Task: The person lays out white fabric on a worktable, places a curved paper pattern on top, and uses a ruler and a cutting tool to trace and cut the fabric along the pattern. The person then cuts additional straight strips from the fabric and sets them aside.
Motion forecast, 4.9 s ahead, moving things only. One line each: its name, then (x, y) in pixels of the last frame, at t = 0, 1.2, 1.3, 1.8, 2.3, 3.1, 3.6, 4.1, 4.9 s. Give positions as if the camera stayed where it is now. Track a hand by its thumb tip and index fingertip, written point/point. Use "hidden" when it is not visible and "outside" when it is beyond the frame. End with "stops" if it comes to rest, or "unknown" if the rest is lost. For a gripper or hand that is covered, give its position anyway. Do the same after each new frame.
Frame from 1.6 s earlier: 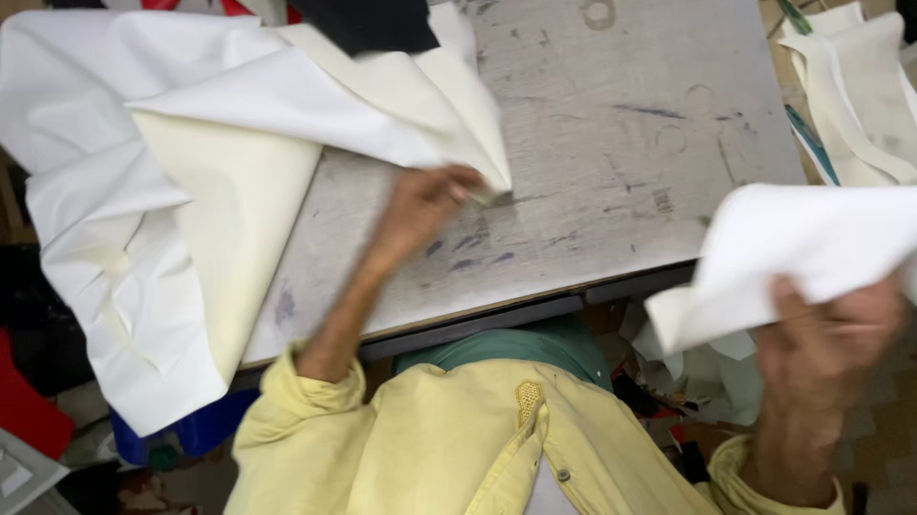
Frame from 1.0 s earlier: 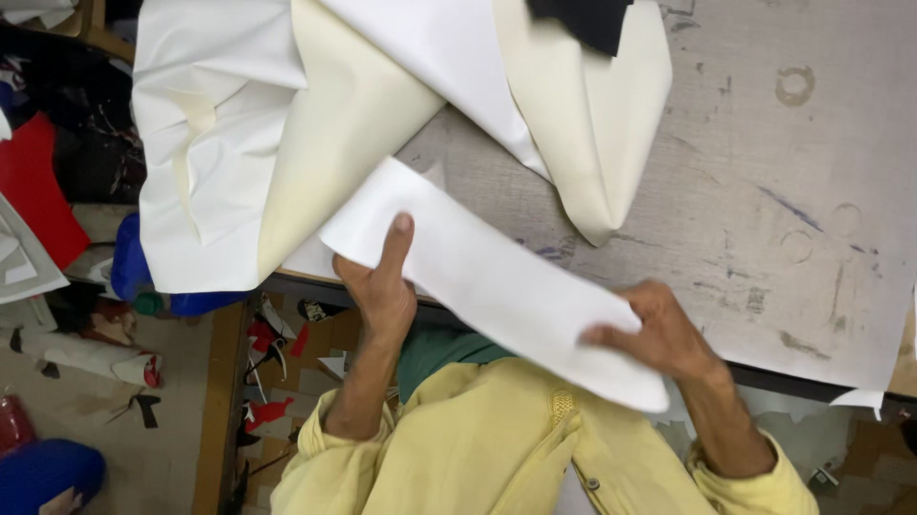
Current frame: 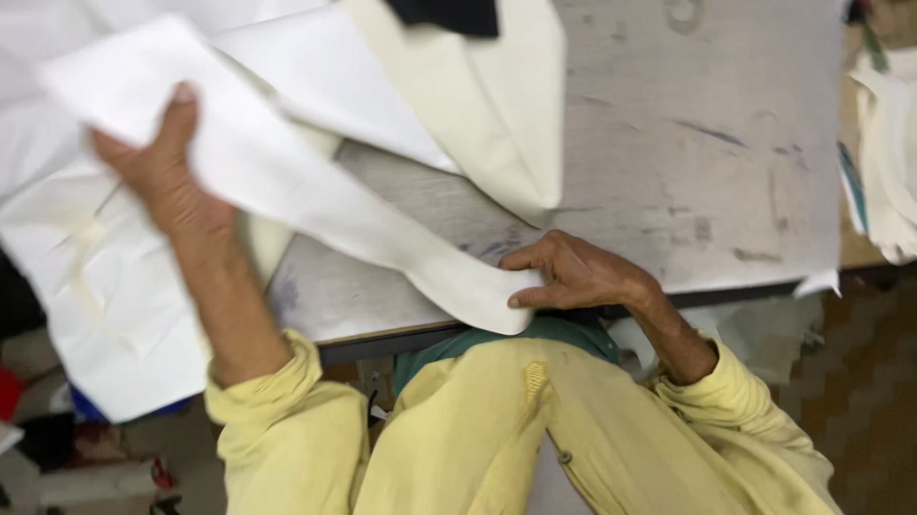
curved white fabric piece: (308, 193) (465, 245) (471, 246) (498, 248) (478, 257) stops
large white and cream fabric sheet: (244, 143) (244, 143) (274, 90) (267, 39) (279, 95) (300, 192) stops
straight printed cardboard ruler strip: hidden (872, 35) (872, 35) (872, 35) (872, 35) outside outside stops
black fabric piece: (447, 14) (447, 14) (447, 14) outside outside outside outside outside hidden
left hand: (188, 93)/(108, 78) (555, 224)/(549, 180) (490, 206)/(498, 154) outside unknown
right hand: (516, 305)/(502, 279) (704, 156)/(718, 132) (695, 163)/(709, 137) (696, 196)/(733, 162) (809, 125)/(829, 101) (801, 32)/(818, 11) (876, 144)/(901, 121) outside outside

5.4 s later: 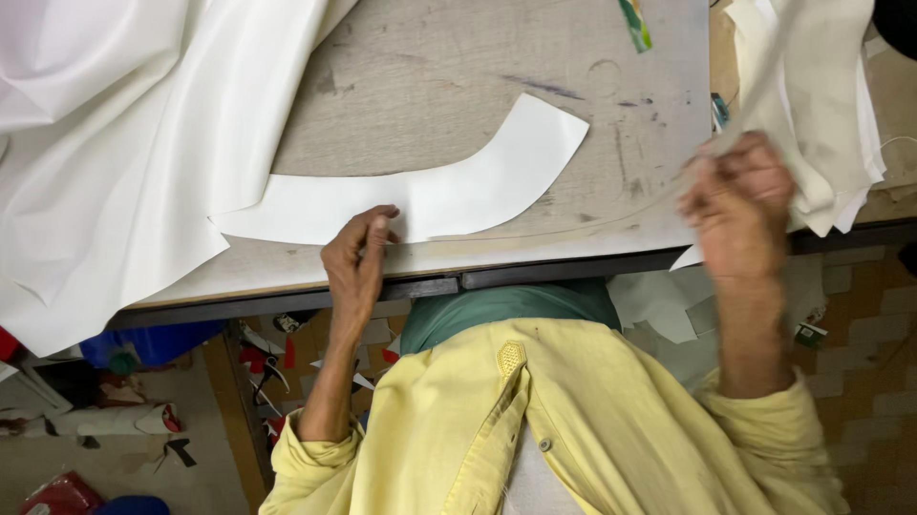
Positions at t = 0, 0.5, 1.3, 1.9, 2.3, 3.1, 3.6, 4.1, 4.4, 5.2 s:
curved beige pattern template: (673, 193) (440, 232) (434, 227) (437, 235) (437, 233) (440, 231) (443, 232) (447, 231) (447, 232) (439, 225)
left hand: (382, 219)/(391, 210) (324, 195)/(308, 169) (327, 180)/(310, 160) (306, 185)/(305, 165) (320, 198)/(298, 160) (321, 197)/(320, 184) (321, 198)/(319, 185) (328, 200)/(325, 186) (328, 200)/(326, 190) (522, 216)/(533, 178)
right hand: (708, 164)/(725, 144) (502, 219)/(507, 216) (542, 171)/(548, 138) (557, 149)/(556, 107) (553, 156)/(555, 109) (552, 157)/(561, 100) (555, 163)/(571, 95) (556, 158)/(571, 97) (551, 151)/(553, 103) (729, 137)/(738, 124)

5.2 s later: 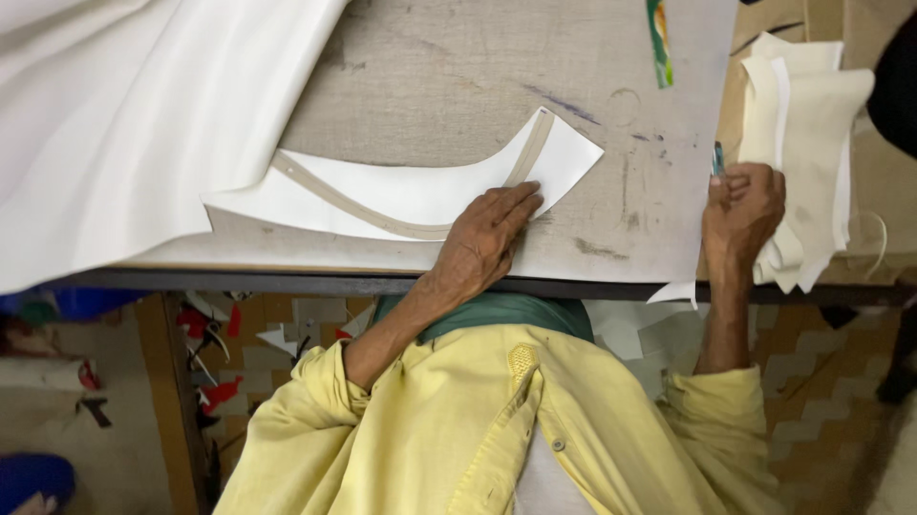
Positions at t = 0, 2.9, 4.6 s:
large white and cream fabric sheet: (122, 114) (122, 114) (144, 3)
teal utility knife: (719, 160) (750, 151) (744, 151)
left hand: (517, 231)/(537, 196) outside (373, 57)/(358, 15)
right hand: (718, 185)/(730, 175) (752, 178)/(756, 175) (747, 167)/(753, 158)

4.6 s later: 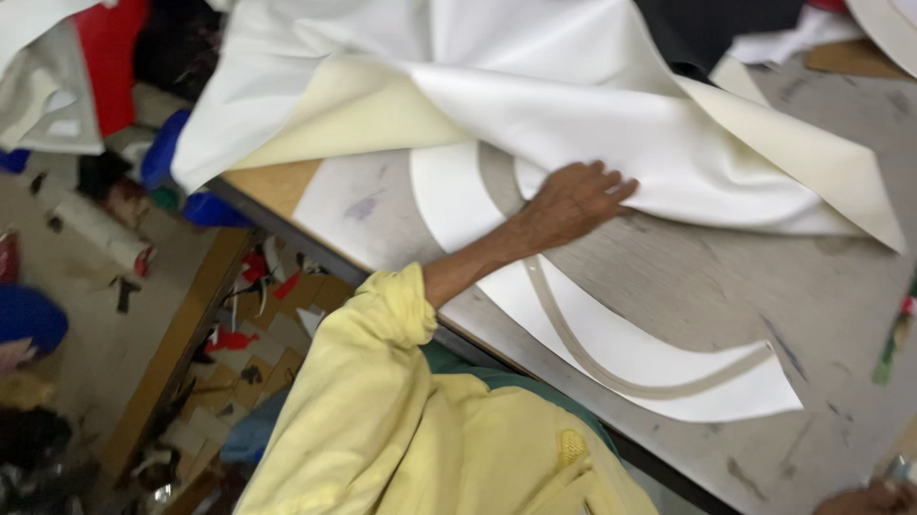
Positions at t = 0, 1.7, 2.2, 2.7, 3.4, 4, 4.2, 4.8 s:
large white and cream fabric sheet: (502, 100) (365, 197) stops
straight printed cardboard ruler strip: (900, 329) hidden hidden (908, 442) (616, 366) (698, 372) (714, 383) (717, 370)
teal utility knife: (900, 469) (901, 317) (889, 392) (873, 486) (793, 490) outside outside (846, 433)
left hand: (624, 214)/(636, 183) (538, 295)/(538, 244) (533, 259)/(533, 249) unknown
right hand: (896, 484)/(905, 481) (881, 308)/(885, 308) (890, 357)/(892, 356) (846, 451)/(856, 451) (754, 482)/(768, 477) (854, 435)/(861, 451) (879, 450)/(904, 466) (822, 424)/(835, 416)

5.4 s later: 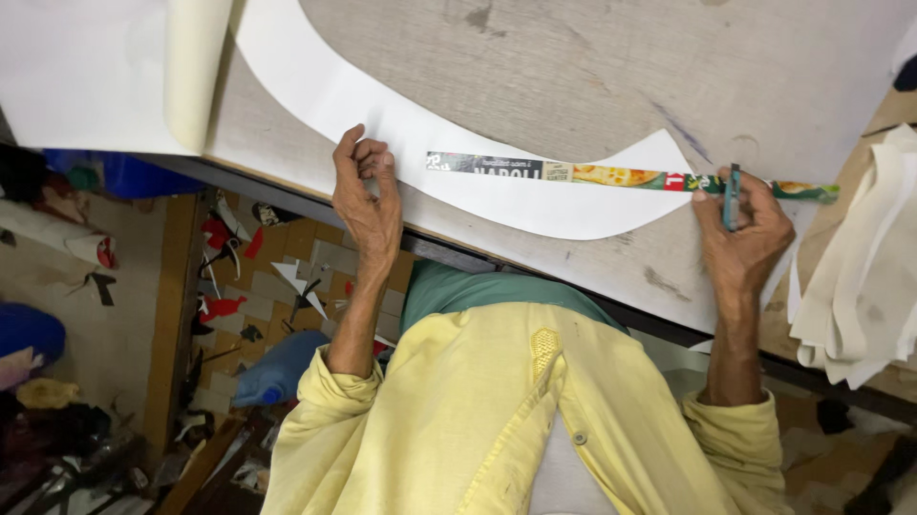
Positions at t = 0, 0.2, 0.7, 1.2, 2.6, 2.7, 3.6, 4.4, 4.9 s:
straight printed cardboard ruler strip: (630, 177) (623, 178) (639, 195) (627, 185) (614, 185) (617, 185) (622, 184) (626, 194) (621, 194)
teal utility knife: (732, 197) (748, 195) (753, 197) (724, 225) (839, 217) (839, 216) (761, 209) (764, 223) (763, 224)
left hand: (393, 153)/(368, 128) (427, 170)/(421, 147) (439, 183)/(451, 160) (428, 180)/(430, 169) (420, 169)/(420, 142) (422, 170)/(419, 139) (430, 177)/(421, 154) (430, 187)/(436, 171) (430, 188)/(439, 173)
right hand: (701, 196)/(722, 175) (721, 202)/(735, 180) (727, 205)/(743, 195) (728, 221)/(721, 202) (786, 207)/(823, 206) (788, 209)/(832, 204) (735, 210)/(751, 185) (732, 217)/(752, 197) (730, 218)/(749, 199)

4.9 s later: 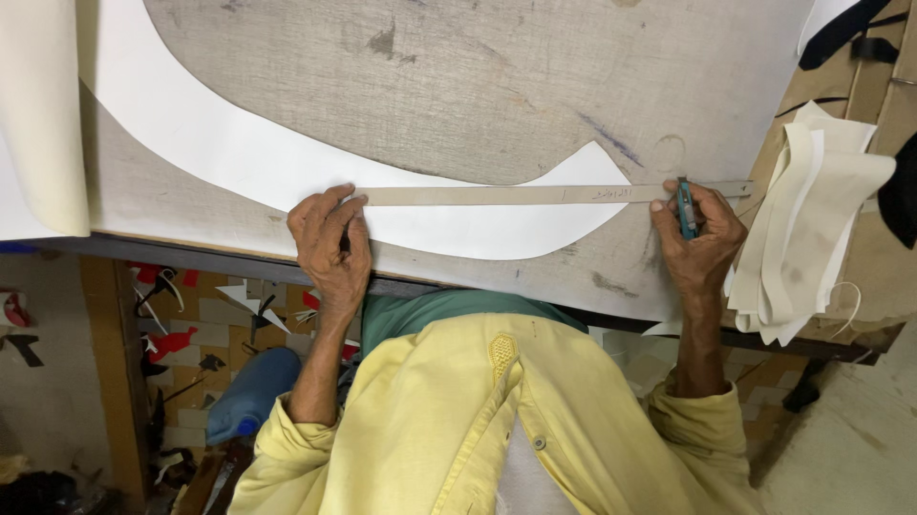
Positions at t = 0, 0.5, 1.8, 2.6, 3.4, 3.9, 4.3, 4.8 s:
teal utility knife: (686, 207) (690, 209) (445, 177) (530, 187) (600, 190) (711, 196) (634, 145) (817, 56)
left hand: (356, 215)/(363, 201) (358, 217)/(363, 201) (461, 247)/(426, 207) (498, 261)/(468, 199) (565, 268)/(530, 199) (578, 275)/(555, 198) (574, 275)/(556, 194) (532, 270)/(516, 194)
right hand: (656, 205)/(672, 184) (665, 207)/(680, 186) (402, 187)/(375, 174) (488, 188)/(467, 175) (544, 191)/(530, 175) (662, 188)/(647, 182) (627, 158)/(653, 141) (765, 88)/(799, 54)

